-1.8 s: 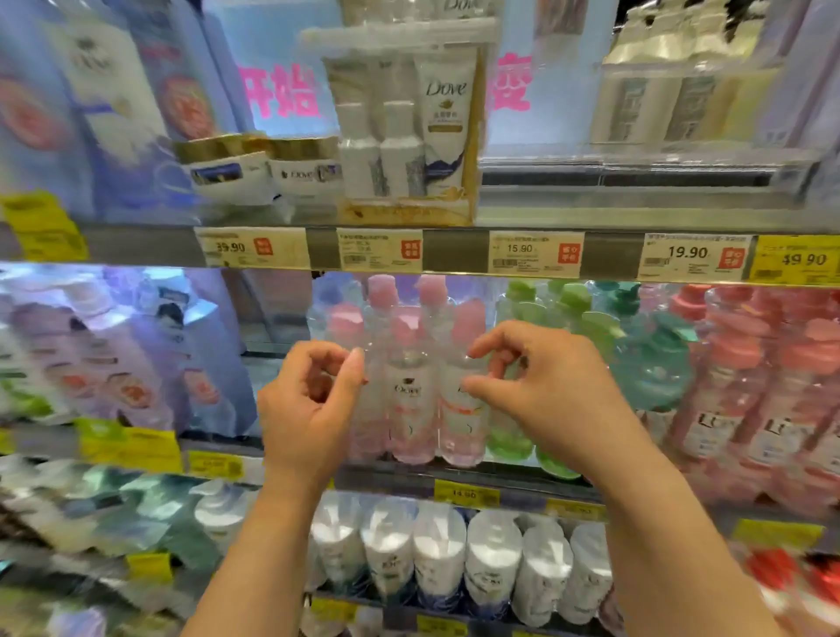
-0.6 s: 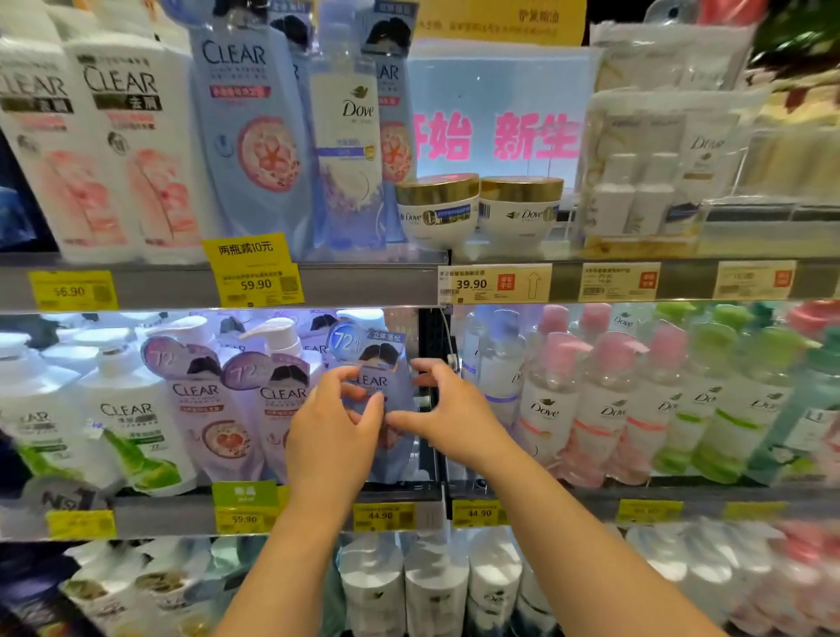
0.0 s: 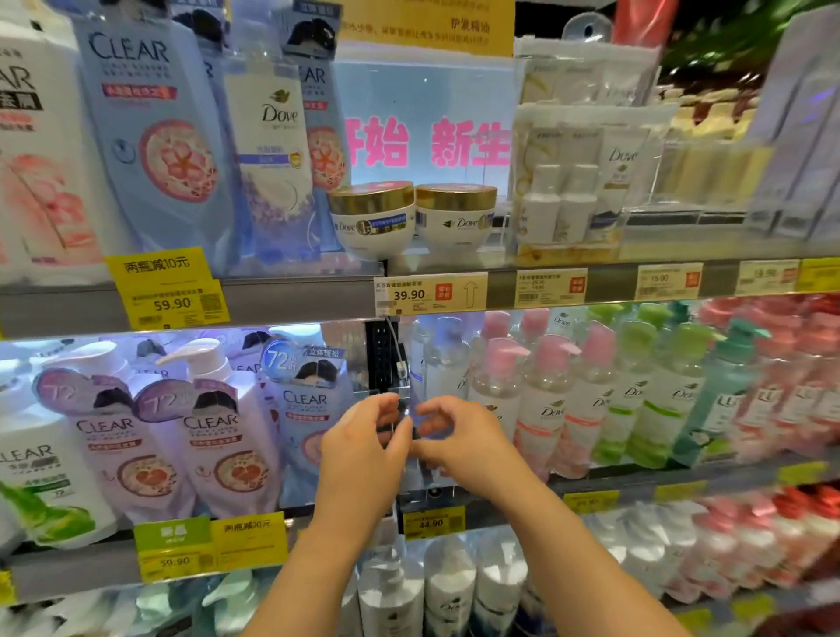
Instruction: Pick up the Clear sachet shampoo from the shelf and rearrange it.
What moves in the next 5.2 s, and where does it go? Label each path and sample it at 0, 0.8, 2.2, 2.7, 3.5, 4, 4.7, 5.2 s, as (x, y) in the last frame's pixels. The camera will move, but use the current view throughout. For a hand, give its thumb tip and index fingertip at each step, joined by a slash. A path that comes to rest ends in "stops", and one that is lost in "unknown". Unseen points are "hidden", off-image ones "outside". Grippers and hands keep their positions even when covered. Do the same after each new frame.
clear Dove pump bottle with blue cap: (446, 374) (450, 388) (455, 426) (443, 426) stops
light blue Clear shampoo bottle: (310, 427) (310, 427) (310, 427) (310, 427) (310, 427) (310, 427) (310, 427) (331, 421)
left hand: (407, 421)/(397, 398) (470, 384)/(427, 342) (472, 416)/(448, 379) (414, 368)/(401, 352) (448, 367)/(437, 344) (437, 372)/(448, 371) (410, 418)/(415, 413) (293, 438)/(303, 429)
right hand: (403, 442)/(411, 412) (518, 423)/(516, 393) (493, 401)/(495, 386) (467, 395)/(467, 369) (509, 404)/(513, 393) (503, 406)/(521, 402) (397, 413)/(403, 402) (302, 409)/(331, 367)

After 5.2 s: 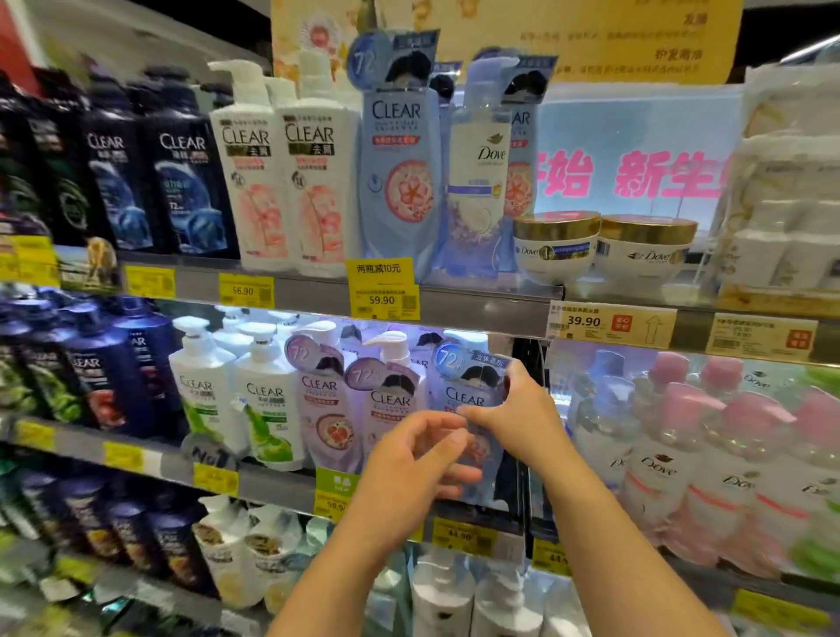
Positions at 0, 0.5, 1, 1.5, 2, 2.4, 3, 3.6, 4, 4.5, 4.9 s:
light blue Clear shampoo bottle: (475, 427) (481, 442) (501, 389) (507, 264) (552, 203) (573, 239) (439, 111) (381, 157) (389, 157) (397, 145) (397, 145)
light blue Clear shampoo bottle: (400, 171) (400, 171) (400, 171) (412, 170) (397, 159) (400, 159) (391, 361) (383, 393) (393, 377) (396, 310) (381, 225)
clear Dove pump bottle with blue cap: (478, 177) (478, 177) (478, 177) (478, 177) (478, 177) (478, 177) (478, 177) (478, 177) (478, 177) (472, 177) (482, 194)
left hand: (456, 431)/(466, 425) (426, 258)/(416, 251) (437, 118)/(342, 40) (445, 131)/(351, 10) (428, 121)/(314, 15) (445, 91)/outside (436, 357)/(320, 186) (426, 387)/(327, 240) (428, 366)/(338, 230) (431, 297)/(333, 149) (423, 198)/(293, 28)
right hand: (456, 409)/(484, 378) (474, 446)/(493, 395) (494, 392)/(510, 319) (510, 223)/(530, 170) (567, 148)/(601, 93) (587, 181)/(611, 134) (434, 68)/(452, 54) (360, 129)/(409, 115) (388, 127)/(426, 93) (455, 90)/(505, 57) (449, 144)/(503, 108)

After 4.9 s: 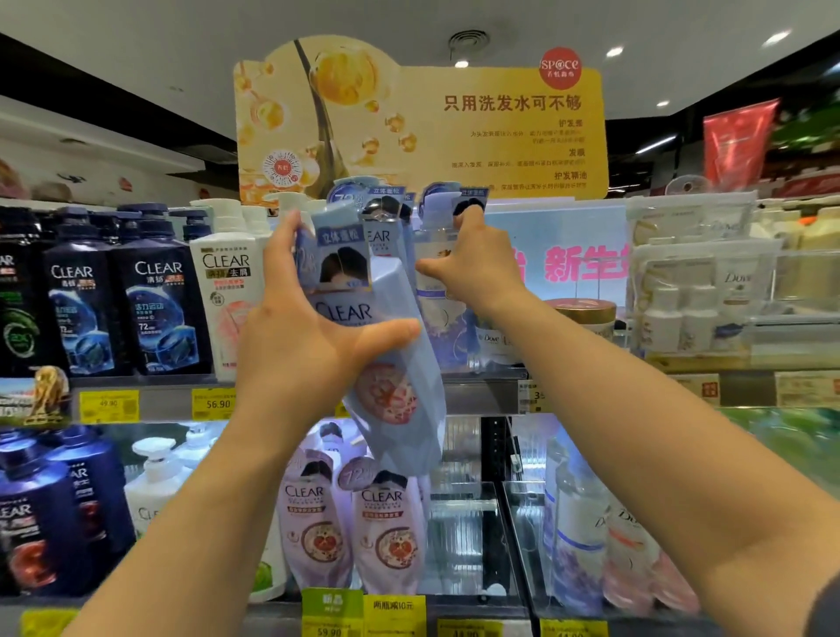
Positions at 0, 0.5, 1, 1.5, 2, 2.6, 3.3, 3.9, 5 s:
light blue Clear shampoo bottle: (378, 341) (401, 220) (455, 269) (450, 276) (452, 274) (452, 272) (449, 280) stops
clear Dove pump bottle with blue cap: (446, 296) (532, 233) (618, 319) (608, 351) (574, 388) (565, 413) (510, 489) (490, 485) (535, 462)
left hand: (425, 327)/(304, 202) (462, 180)/(345, 56) (502, 243)/(432, 161) (493, 244)/(402, 165) (495, 271)/(408, 194) (483, 282)/(406, 211) (524, 529)/(500, 471) (505, 510)/(479, 473) (546, 484)/(529, 445)
right hand: (417, 260)/(457, 230) (518, 195)/(578, 155) (607, 282)/(638, 221) (593, 314)/(621, 261) (554, 357)/(581, 306) (551, 374)/(580, 329) (511, 474)/(525, 418) (615, 498)/(611, 481) (675, 499)/(666, 490)

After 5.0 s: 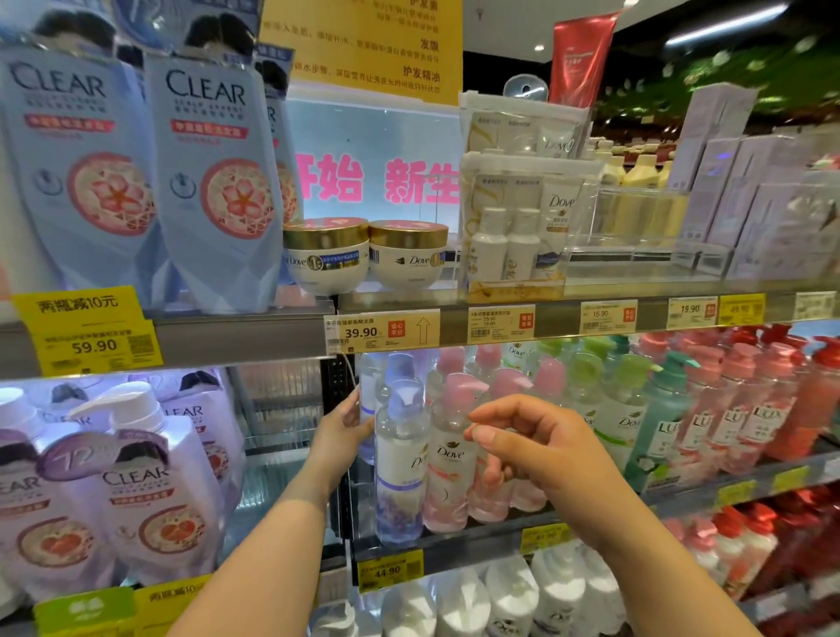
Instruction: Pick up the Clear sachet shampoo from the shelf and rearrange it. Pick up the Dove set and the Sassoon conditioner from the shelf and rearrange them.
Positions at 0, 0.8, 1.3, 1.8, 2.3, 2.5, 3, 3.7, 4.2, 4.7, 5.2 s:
white Dove jar with gold lid: hidden hidden hidden hidden hidden hidden hidden (520, 97) (563, 10) (348, 131) (353, 187)
left hand: (380, 422)/(367, 384) (343, 403)/(346, 395) (585, 311)/(587, 300) (676, 251)/(681, 239) (625, 215)/(622, 204) (606, 212)/(602, 201) (579, 213)/(574, 202) (591, 220)/(563, 202) (541, 182)/(514, 168) (377, 232)/(366, 206) (380, 256)/(349, 230)
right hand: (476, 436)/(471, 427) (530, 374)/(525, 361) (636, 321)/(626, 307) (693, 195)/(681, 182) (562, 123)/(553, 89) (560, 94)/(539, 95) (550, 124)/(530, 105) (552, 109)/(547, 79) outside (371, 114)/(376, 75) (345, 178)/(370, 140)

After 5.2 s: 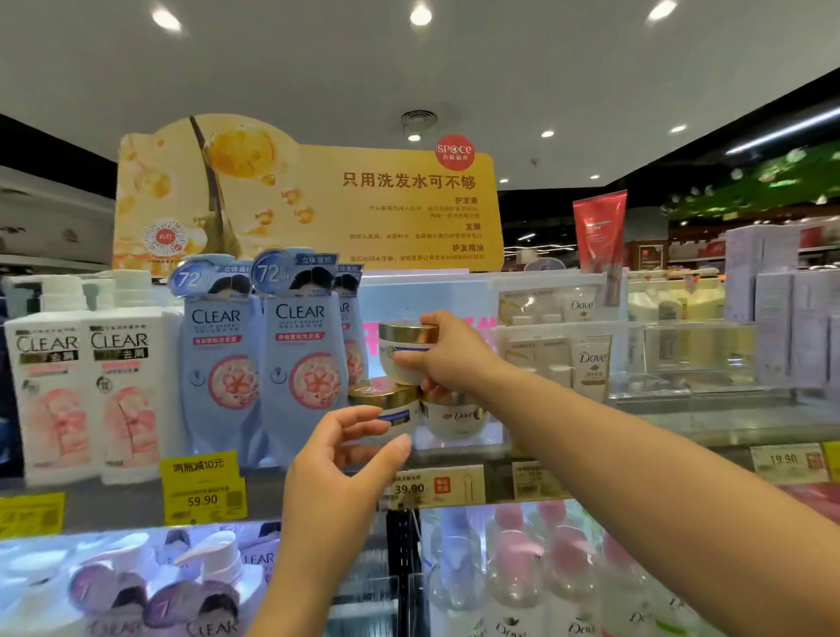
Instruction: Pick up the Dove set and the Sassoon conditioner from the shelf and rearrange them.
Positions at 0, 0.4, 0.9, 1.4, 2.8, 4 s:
red Sassoon conditioner tube: (601, 250) (601, 250) (601, 250) (600, 251) outside outside
left hand: (408, 440)/(387, 414) (426, 450)/(407, 425) (536, 429)/(511, 393) (694, 391)/(651, 356) outside outside
right hand: (396, 355)/(418, 320) (405, 347)/(422, 287) (626, 247)/(646, 231) (599, 286)/(604, 287) outside outside

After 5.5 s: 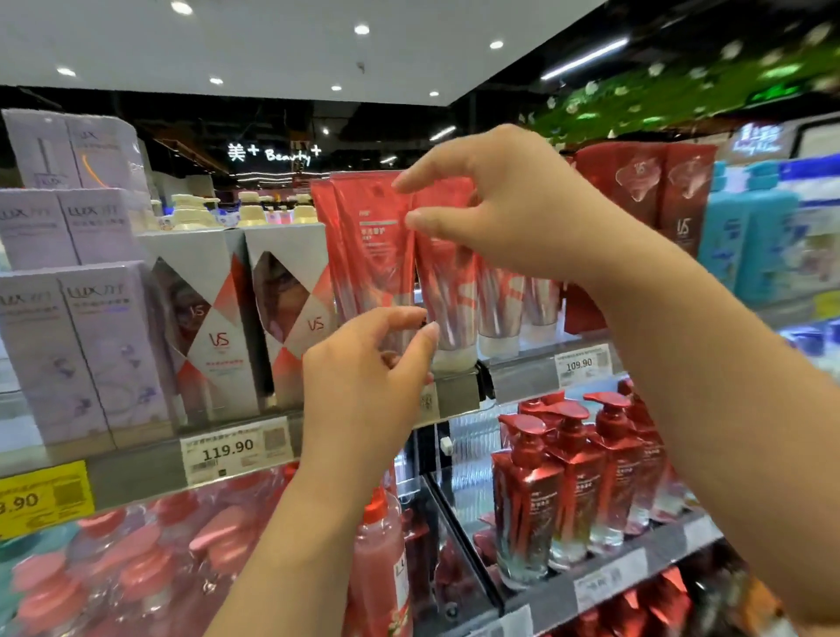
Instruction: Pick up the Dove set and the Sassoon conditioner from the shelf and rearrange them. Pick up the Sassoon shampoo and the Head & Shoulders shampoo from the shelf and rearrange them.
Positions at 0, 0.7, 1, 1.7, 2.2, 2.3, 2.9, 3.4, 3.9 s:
red Sassoon pump bottle: hidden hidden hidden (785, 429) (785, 429) (785, 429) (785, 429) (766, 439) (784, 447)
left hand: (432, 324)/(427, 314) outside/(838, 402) outside (822, 464)/(806, 453) (686, 479)/(690, 476) (684, 492)/(683, 487) (714, 456)/(718, 451) (723, 472)/(721, 468) (647, 479)/(614, 469)
right hand: (409, 213)/(396, 185) outside/(824, 379) outside outside/(822, 457) (741, 507)/(725, 494) (739, 530)/(723, 518) (775, 427)/(768, 389) (719, 432)/(710, 361) (739, 458)/(736, 417)

